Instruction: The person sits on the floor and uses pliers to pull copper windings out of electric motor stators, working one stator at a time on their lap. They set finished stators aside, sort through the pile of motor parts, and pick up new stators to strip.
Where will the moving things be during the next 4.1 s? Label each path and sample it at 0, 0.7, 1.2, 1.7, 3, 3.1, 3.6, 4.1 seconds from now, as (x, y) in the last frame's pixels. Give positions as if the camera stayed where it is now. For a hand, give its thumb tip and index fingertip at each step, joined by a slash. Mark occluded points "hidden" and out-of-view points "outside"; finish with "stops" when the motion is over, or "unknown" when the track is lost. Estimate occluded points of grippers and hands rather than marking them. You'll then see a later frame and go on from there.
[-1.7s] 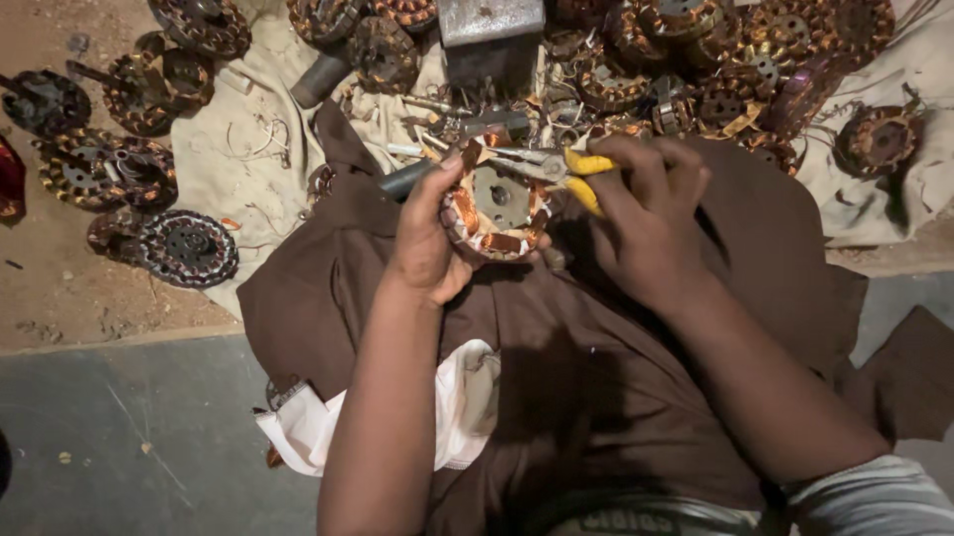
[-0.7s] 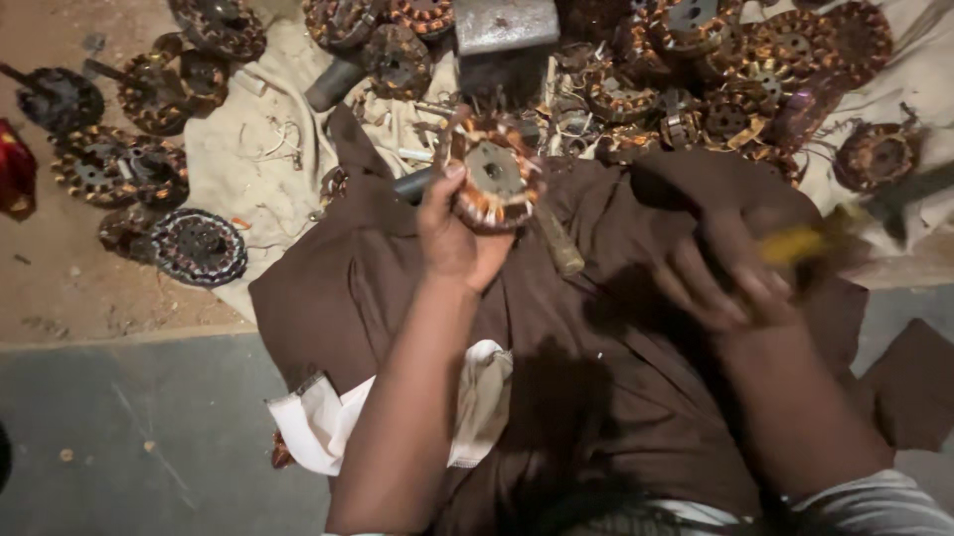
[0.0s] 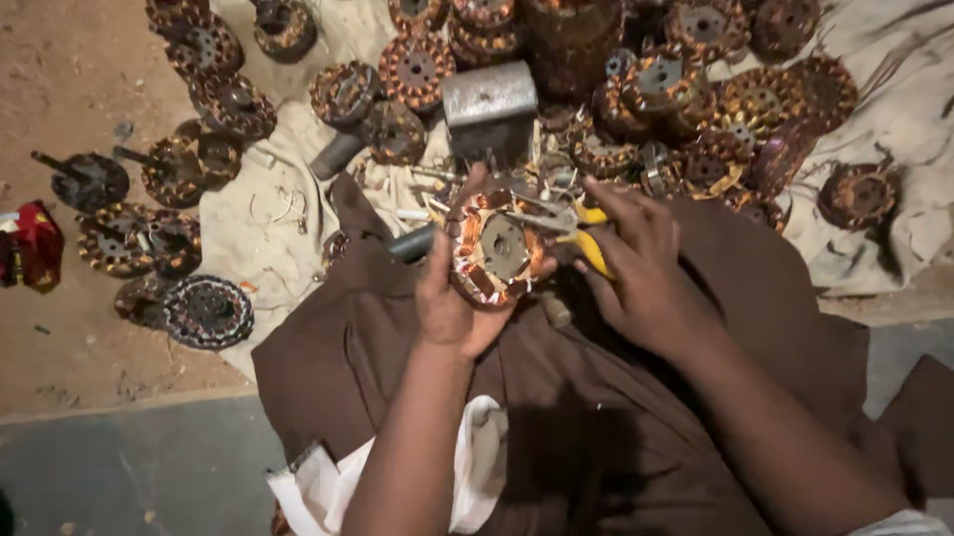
copper-wound stator with white insulation: (496, 249) (509, 232) (509, 244) (520, 219) (505, 246) (504, 243) (498, 248) (496, 244)
yellow-handled long-nose pliers: (571, 223) (586, 216) (600, 252) (617, 228) (561, 243) (561, 253) stops
left hand: (432, 231)/(476, 172) (496, 246)/(459, 163) (472, 256)/(486, 165) (535, 233)/(481, 162) (474, 213)/(493, 173) (474, 211)/(490, 172) (457, 217)/(494, 174) (459, 216)/(486, 173)
right hand: (585, 269)/(585, 229) (600, 255)/(603, 223) (643, 268)/(630, 312) (620, 262)/(613, 236) (564, 272)/(569, 255) (566, 280)/(553, 282) (583, 274)/(562, 291) (583, 274)/(562, 288)

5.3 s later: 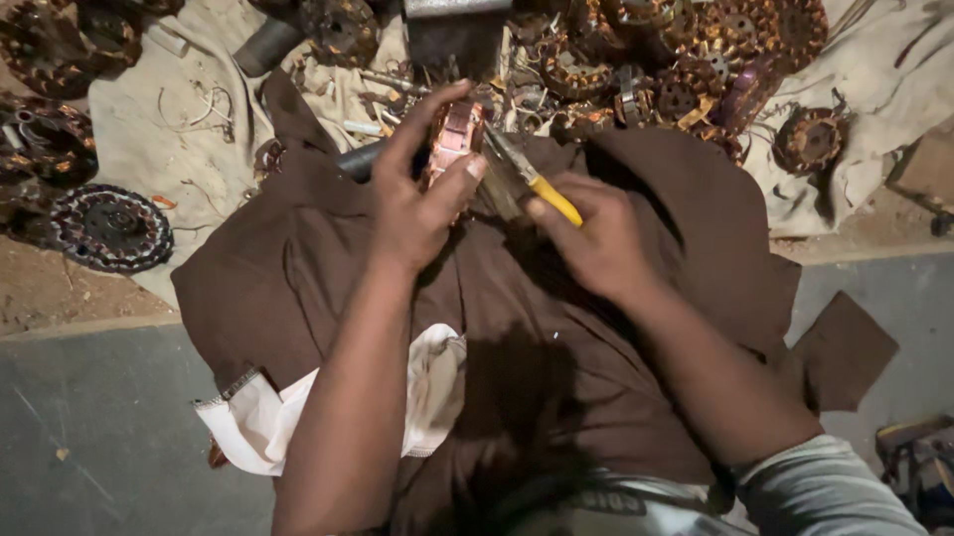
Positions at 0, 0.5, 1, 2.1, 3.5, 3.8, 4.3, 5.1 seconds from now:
copper-wound stator with white insulation: (455, 149) (481, 176) (450, 134) (459, 176) (426, 133) (453, 152) (451, 159) (450, 136)
yellow-handled long-nose pliers: (532, 179) (520, 212) (568, 149) (522, 194) (532, 172) (513, 200) (514, 200) (537, 169)
left hand: (476, 162)/(460, 87) (421, 165)/(479, 98) (414, 151)/(444, 75) (437, 153)/(450, 78) (363, 123)/(395, 52) (415, 163)/(433, 74) (438, 174)/(446, 89) (418, 154)/(440, 88)
right hand: (537, 206)/(541, 211) (561, 224)/(535, 280) (576, 182)/(569, 158) (537, 228)/(529, 231) (527, 235)/(512, 215) (520, 245)/(511, 230) (519, 244)/(523, 223) (537, 217)/(534, 189)

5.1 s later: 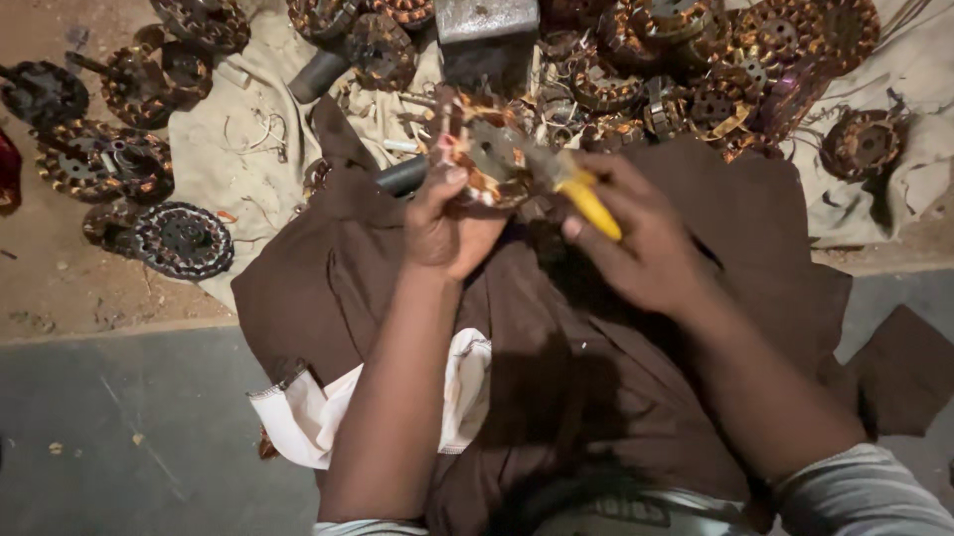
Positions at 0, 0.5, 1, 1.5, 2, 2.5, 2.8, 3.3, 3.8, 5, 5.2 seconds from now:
copper-wound stator with white insulation: (486, 152) (469, 173) (477, 177) (486, 178) (504, 170) (493, 176) (488, 180) (495, 183) (487, 184) (501, 180) (482, 175)
yellow-handled long-nose pliers: (571, 182) (529, 225) (524, 227) (529, 222) (523, 242) (576, 175) (534, 231) (534, 224) (532, 213) (680, 225) (600, 166)
left hand: (456, 170)/(477, 107) (372, 153)/(451, 99) (383, 148)/(464, 100) (434, 156)/(475, 104) (463, 155)/(492, 94) (441, 155)/(484, 96) (441, 155)/(480, 102) (450, 164)/(482, 100) (454, 161)/(479, 100) (475, 151)/(496, 98) (423, 154)/(467, 96)
right hand: (571, 228)/(568, 201) (543, 264)/(534, 257) (538, 263)/(527, 251) (536, 258)/(528, 239) (560, 270)/(546, 303) (589, 212)/(562, 224) (553, 263)/(526, 255) (545, 254)/(521, 251) (529, 244)/(537, 223) (632, 237)/(609, 253) (585, 213)/(578, 199)

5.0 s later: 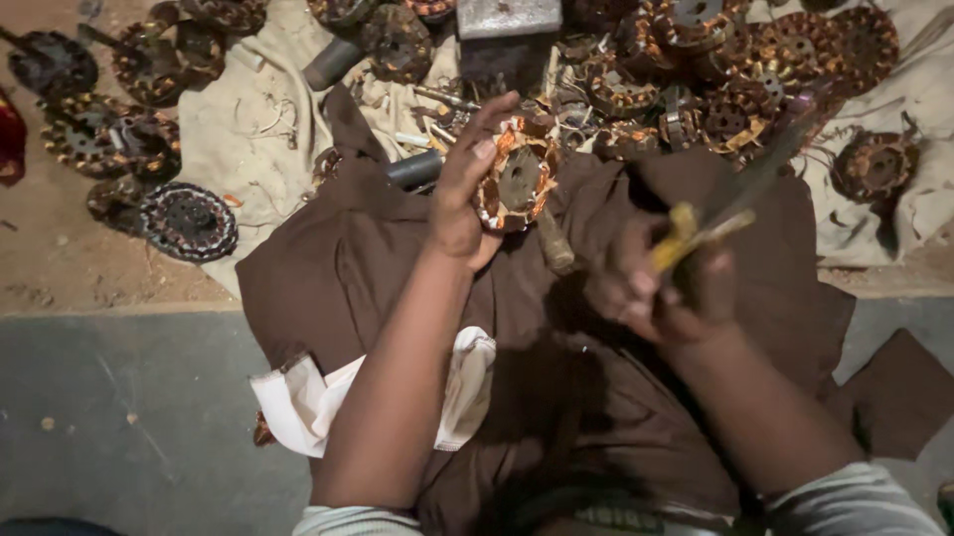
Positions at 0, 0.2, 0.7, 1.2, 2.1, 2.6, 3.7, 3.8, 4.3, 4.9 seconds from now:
copper-wound stator with white insulation: (516, 176) (497, 169) (481, 146) (482, 160) (503, 173) (504, 177) (487, 174) (484, 172) (537, 190) (490, 168)
yellow-handled long-nose pliers: (693, 231) (616, 167) (572, 197) (577, 204) (549, 216) (550, 223) (543, 206) (544, 208) (620, 195) (568, 205)
left hand: (492, 145)/(515, 93) (441, 145)/(487, 89) (460, 176)/(434, 75) (384, 143)/(491, 102) (421, 126)/(506, 95) (454, 137)/(508, 100) (473, 157)/(491, 112) (468, 162)/(485, 112) (521, 155)/(554, 142) (488, 142)/(495, 115)
right hand: (644, 241)/(619, 255) (598, 214)/(591, 200) (570, 244)/(573, 209) (584, 244)/(570, 237) (560, 248)/(552, 240) (563, 256)/(552, 248) (539, 233)/(564, 207) (536, 237)/(558, 213) (603, 224)/(592, 212) (581, 239)/(579, 223)

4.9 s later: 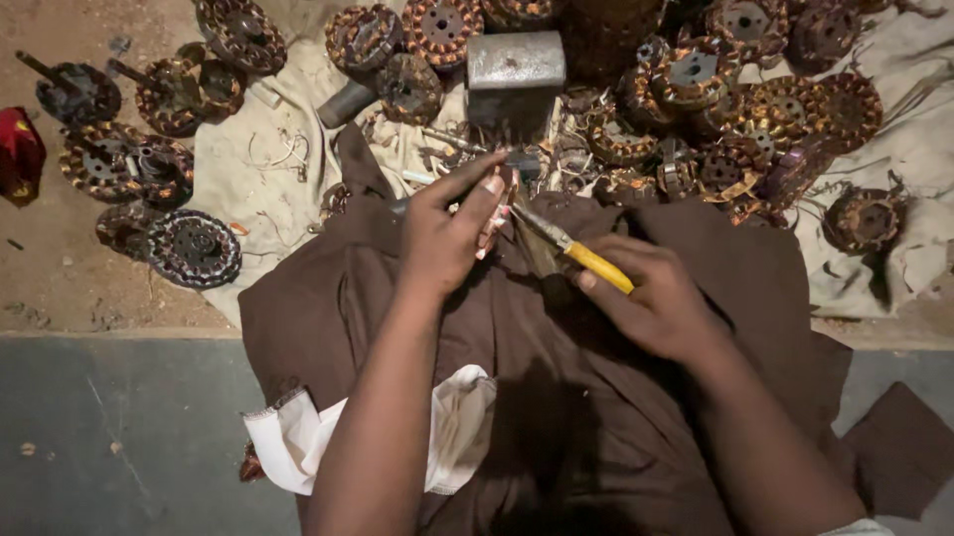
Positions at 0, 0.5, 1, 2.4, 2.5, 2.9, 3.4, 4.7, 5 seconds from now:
copper-wound stator with white insulation: (495, 208) (493, 208) (492, 199) (501, 205) (503, 203) (531, 218) (497, 205) (497, 195) (496, 192)
yellow-handled long-nose pliers: (569, 247) (562, 248) (566, 257) (568, 237) (568, 240) (611, 284) (584, 246) (569, 235) (572, 235)
left hand: (495, 184)/(502, 159) (495, 188)/(502, 163) (470, 161)/(493, 136) (486, 177)/(500, 147) (487, 173)/(505, 148) (499, 172)/(543, 147) (484, 180)/(509, 145) (486, 179)/(498, 140) (481, 177)/(493, 135)
right hand: (581, 281)/(580, 264) (570, 279)/(573, 258) (557, 290)/(553, 288) (561, 267)/(582, 249) (559, 263)/(570, 262) (643, 291)/(588, 327) (596, 275)/(581, 282) (580, 266)/(579, 247) (582, 267)/(581, 254)

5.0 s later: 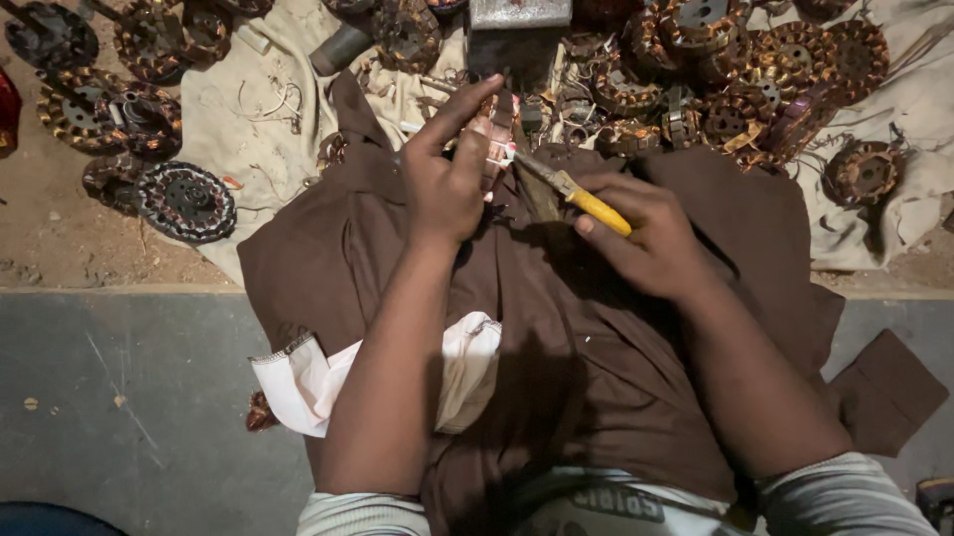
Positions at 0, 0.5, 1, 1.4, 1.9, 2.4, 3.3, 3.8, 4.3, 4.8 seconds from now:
copper-wound stator with white insulation: (496, 141) (497, 141) (493, 144) (502, 125) (583, 189) (580, 192) outside (765, 5) stops
yellow-handled long-nose pliers: (571, 192) (572, 190) (630, 222) (601, 139) (668, 126) (647, 125) (702, 92) (531, 177) (545, 175) (559, 173)
left hand: (478, 130)/(491, 85) (479, 128)/(491, 87) (466, 111)/(492, 81) (489, 147)/(488, 78) (565, 166)/(549, 143) (565, 172)/(555, 169) (590, 171)/(564, 145) (538, 107)/(549, 110) (603, 145)/(525, 73) (181, 121)/(127, 96)
right hand: (581, 225)/(580, 212) (578, 222)/(579, 204) (626, 241)/(592, 242) (596, 178)/(586, 156) (619, 200)/(634, 186) (601, 198)/(622, 185) (720, 95)/(688, 99) (570, 247)/(559, 194) (646, 187)/(672, 146) (579, 241)/(577, 183)

